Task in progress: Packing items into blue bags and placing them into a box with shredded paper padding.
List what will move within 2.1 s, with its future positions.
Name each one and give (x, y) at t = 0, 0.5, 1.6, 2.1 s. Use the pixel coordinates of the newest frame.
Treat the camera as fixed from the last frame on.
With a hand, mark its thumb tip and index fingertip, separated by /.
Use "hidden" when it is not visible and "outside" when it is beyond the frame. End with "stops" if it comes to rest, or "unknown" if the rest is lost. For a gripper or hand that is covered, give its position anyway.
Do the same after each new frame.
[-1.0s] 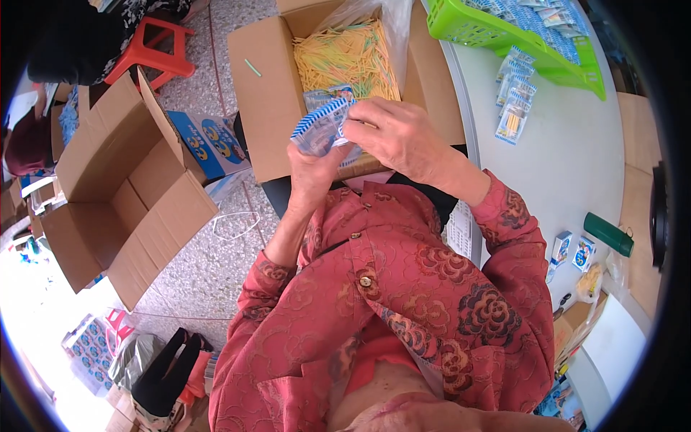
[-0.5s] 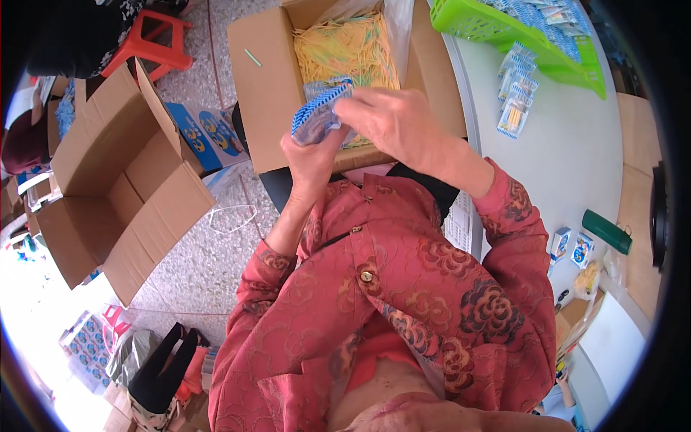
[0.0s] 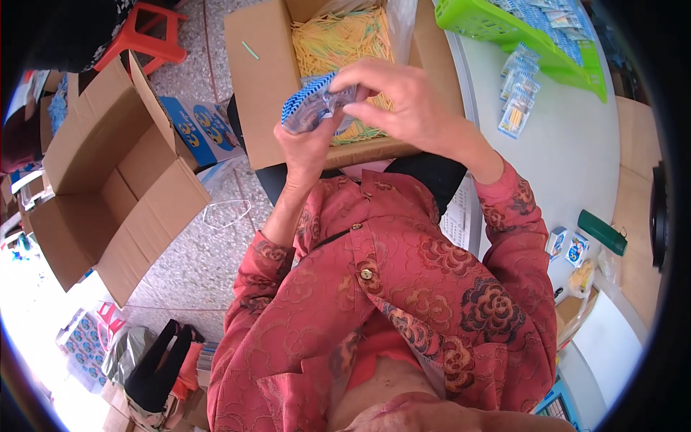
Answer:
stack of clear bags with blue striped edges: (315, 107) (317, 113) (292, 97) (306, 99)
left hand: (337, 110)/(327, 93) (332, 117)/(326, 104) (324, 103)/(311, 79) (332, 105)/(317, 85)
right hand: (354, 103)/(346, 87) (381, 93)/(374, 79) (336, 104)/(332, 97) (349, 111)/(340, 103)

